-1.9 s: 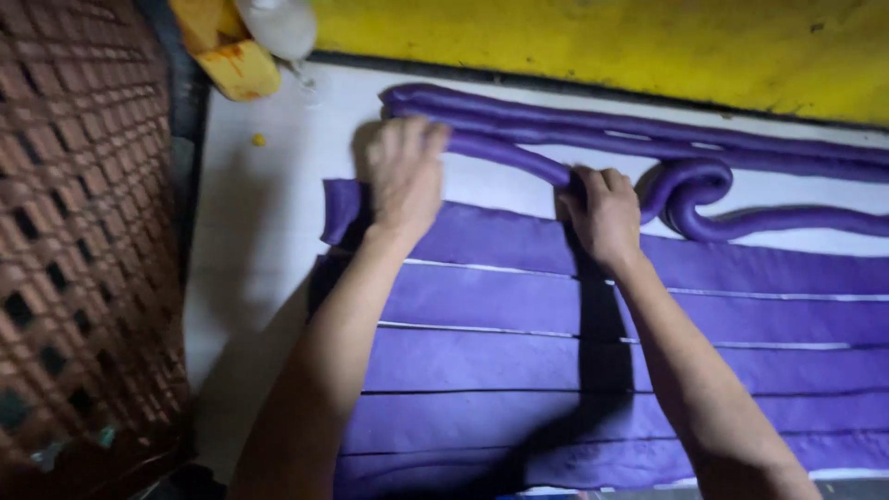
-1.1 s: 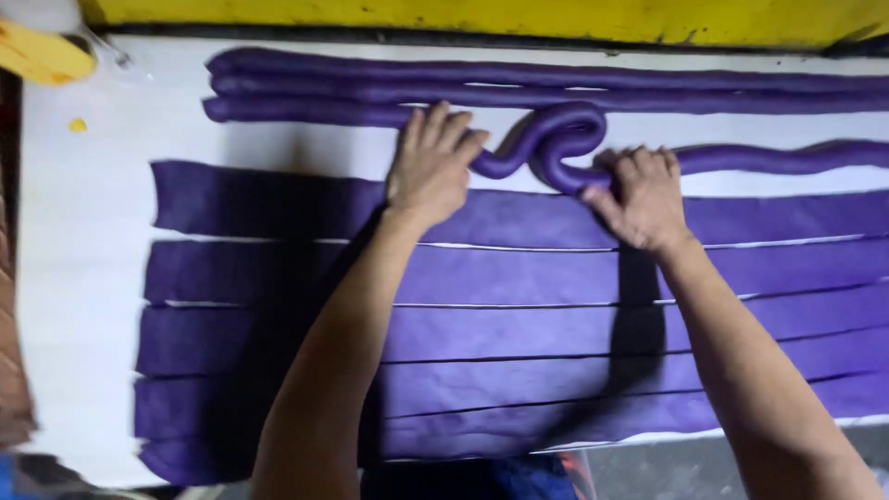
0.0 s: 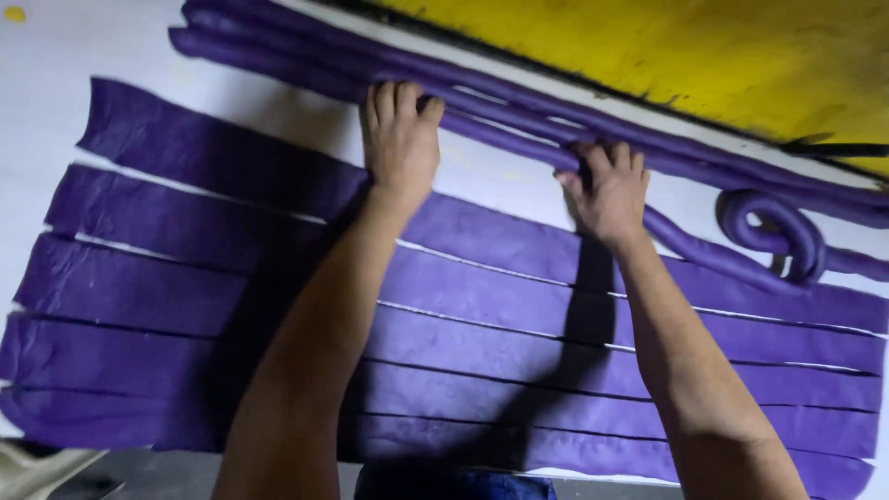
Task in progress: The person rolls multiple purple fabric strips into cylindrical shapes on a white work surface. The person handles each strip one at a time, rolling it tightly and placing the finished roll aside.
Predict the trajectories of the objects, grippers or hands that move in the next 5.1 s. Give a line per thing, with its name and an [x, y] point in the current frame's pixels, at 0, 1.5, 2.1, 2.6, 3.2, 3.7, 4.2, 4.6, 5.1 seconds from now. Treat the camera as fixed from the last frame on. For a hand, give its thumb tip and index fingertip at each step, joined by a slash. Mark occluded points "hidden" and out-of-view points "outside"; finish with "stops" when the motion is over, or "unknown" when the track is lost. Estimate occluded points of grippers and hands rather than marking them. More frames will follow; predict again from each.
long purple rolled rope: [563, 158] [686, 185] [696, 206] [740, 212] [803, 206] [791, 211] [821, 221] [869, 230] [874, 231]
left hand: [435, 113]/[445, 98] [652, 195]/[685, 144] [667, 197]/[686, 156] [675, 191]/[692, 150] [666, 193]/[698, 161] [716, 198]/[744, 152] [804, 214]/[818, 171] [846, 231]/[885, 194] [851, 233]/outside
right hand: [560, 176]/[579, 151] [682, 205]/[698, 179] [794, 264]/[795, 232] outside outside [798, 224]/[810, 203] [847, 242]/[861, 229] [856, 272]/[871, 258] outside

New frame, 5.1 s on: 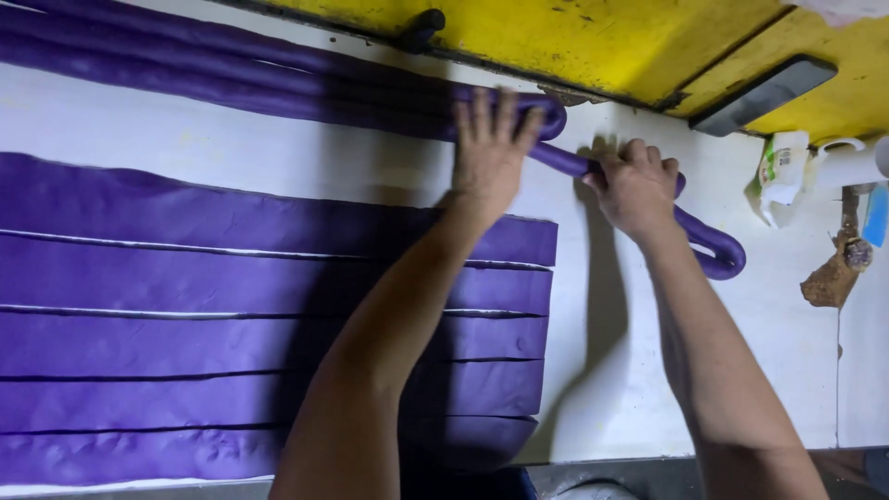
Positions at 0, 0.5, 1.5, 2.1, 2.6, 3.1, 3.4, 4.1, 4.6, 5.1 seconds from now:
long purple rolled rope: [545, 156] [567, 155] [502, 158] [476, 148] [147, 123] outside outside outside outside outside
left hand: [515, 158]/[544, 109] [539, 155]/[560, 129] [325, 424]/[320, 401] [314, 487]/[306, 459] outside outside outside outside outside outside
right hand: [588, 180]/[598, 150] [706, 201]/[745, 186] [524, 313]/[526, 295] [560, 189]/[559, 188] [408, 68]/[422, 103] outside outside outside outside outside

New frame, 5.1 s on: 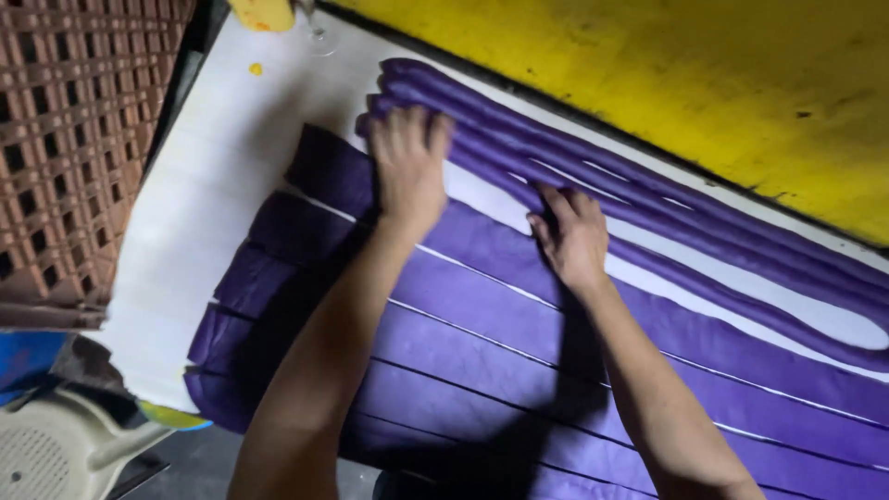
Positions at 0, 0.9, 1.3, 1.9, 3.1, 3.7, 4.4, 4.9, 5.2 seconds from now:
long purple rolled rope: [639, 257] [642, 240] [684, 253] [731, 277] [756, 272] [742, 265] [804, 285] [831, 296] outside
left hand: [440, 147]/[445, 119] [606, 234]/[640, 199] [668, 261]/[691, 212] [690, 254]/[720, 235] [799, 316]/[848, 280] [805, 302]/[830, 266] outside outside outside
right hand: [531, 218]/[539, 186] [662, 260]/[668, 246] [740, 277]/[728, 272] [771, 364]/[787, 326] outside outside outside outside outside

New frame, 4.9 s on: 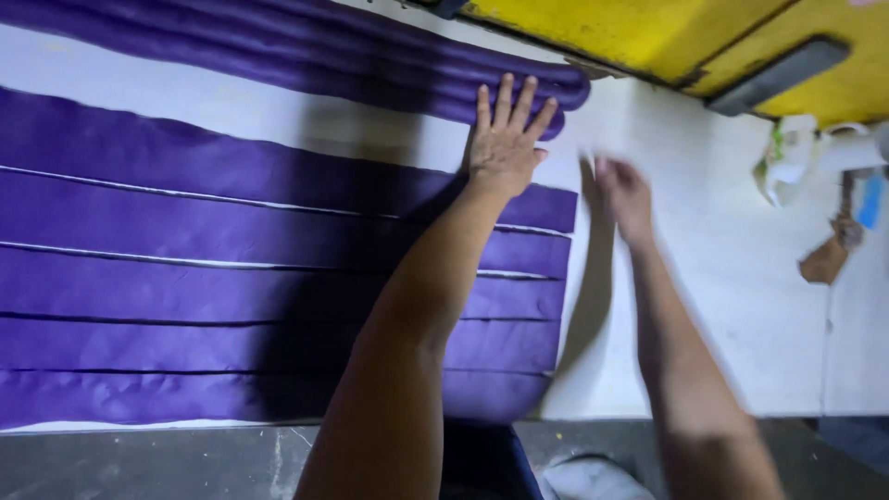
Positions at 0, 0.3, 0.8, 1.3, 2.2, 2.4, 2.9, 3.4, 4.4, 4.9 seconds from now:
long purple rolled rope: [306, 72] [377, 111] stops
long purple strip: [278, 174] [278, 174] [278, 174] [278, 174] [278, 174] [257, 206] [306, 198] [310, 192] [328, 185] [311, 186]
left hand: [551, 152]/[554, 98] [551, 223]/[548, 171] [469, 363]/[473, 318] [472, 346]/[472, 304] [576, 317]/[563, 263] [574, 306]/[562, 264] [562, 181]/[563, 173] [573, 189]/[567, 179] [554, 220]/[552, 196] [570, 176]/[561, 158]
right hand: [599, 163]/[595, 167] [589, 263]/[603, 250] [580, 266]/[585, 257] [560, 272]/[560, 261] [553, 204]/[567, 179] [570, 201]/[579, 184] [564, 187]/[564, 176] [568, 195]/[577, 180] [556, 224]/[562, 189] [577, 205]/[574, 163]

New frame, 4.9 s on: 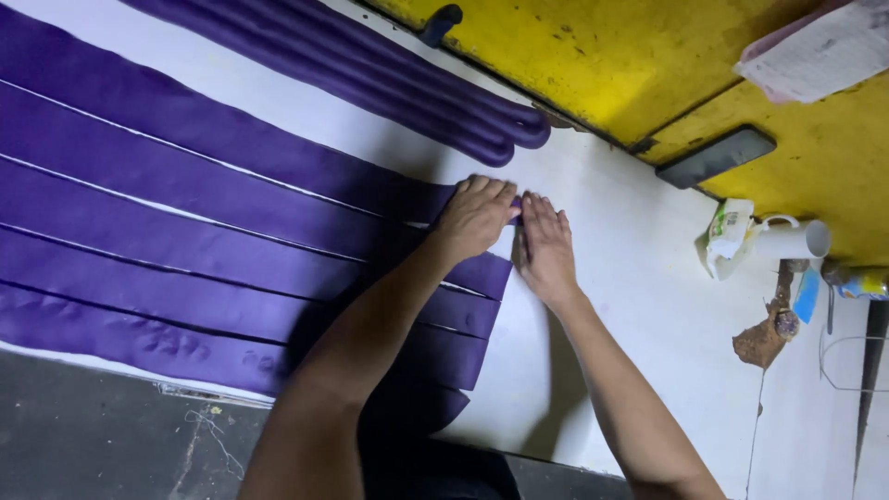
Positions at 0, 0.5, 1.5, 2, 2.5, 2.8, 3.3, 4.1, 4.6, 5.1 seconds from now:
long purple strip: [257, 135] [233, 121] [246, 138] [235, 137] [199, 129] [183, 115] [193, 127] [204, 126] [162, 109] [164, 105]
left hand: [518, 209]/[515, 193] [498, 210]/[496, 201] [473, 212]/[469, 175] [445, 222]/[440, 192] [443, 191]/[434, 156] [424, 201]/[426, 178] [402, 202]/[396, 168] [401, 174]/[374, 137] [376, 186]/[374, 139] [355, 179]/[356, 123]
right hand: [522, 239]/[525, 199] [514, 205]/[520, 205] [476, 170]/[487, 182] [449, 183]/[460, 181] [453, 161]/[464, 167] [439, 180]/[444, 174] [422, 158]/[436, 177] [394, 141]/[406, 146] [388, 127]/[400, 147] [361, 113]/[377, 134]

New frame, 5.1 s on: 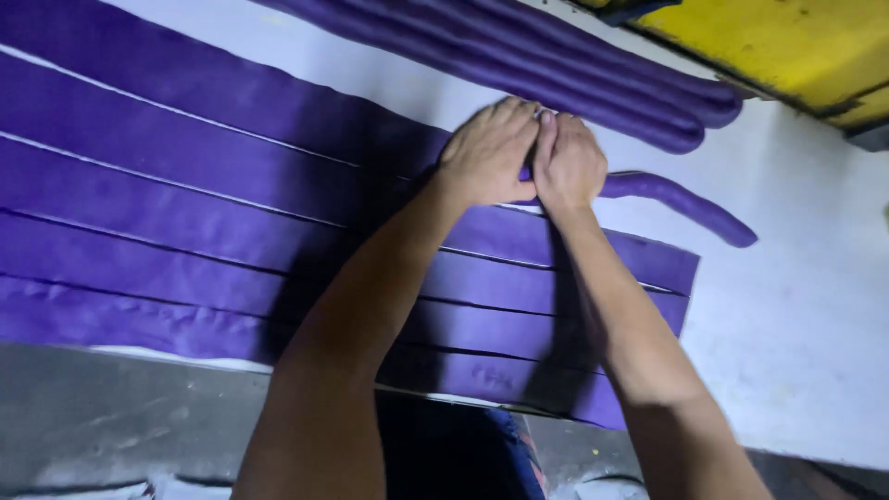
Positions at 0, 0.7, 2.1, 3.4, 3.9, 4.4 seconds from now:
long purple strip: [368, 135] [338, 131] [294, 121] [235, 97] [229, 103] [214, 97]
left hand: [540, 184]/[540, 126] [507, 174]/[502, 129] [449, 143]/[430, 102] [376, 150]/[368, 105] [364, 116]/[345, 73] [339, 129]/[334, 97]
right hand: [547, 116]/[552, 133] [521, 140]/[530, 136] [439, 84]/[457, 104] [398, 95]/[422, 126] [384, 125]/[400, 87] [363, 77]/[399, 104]

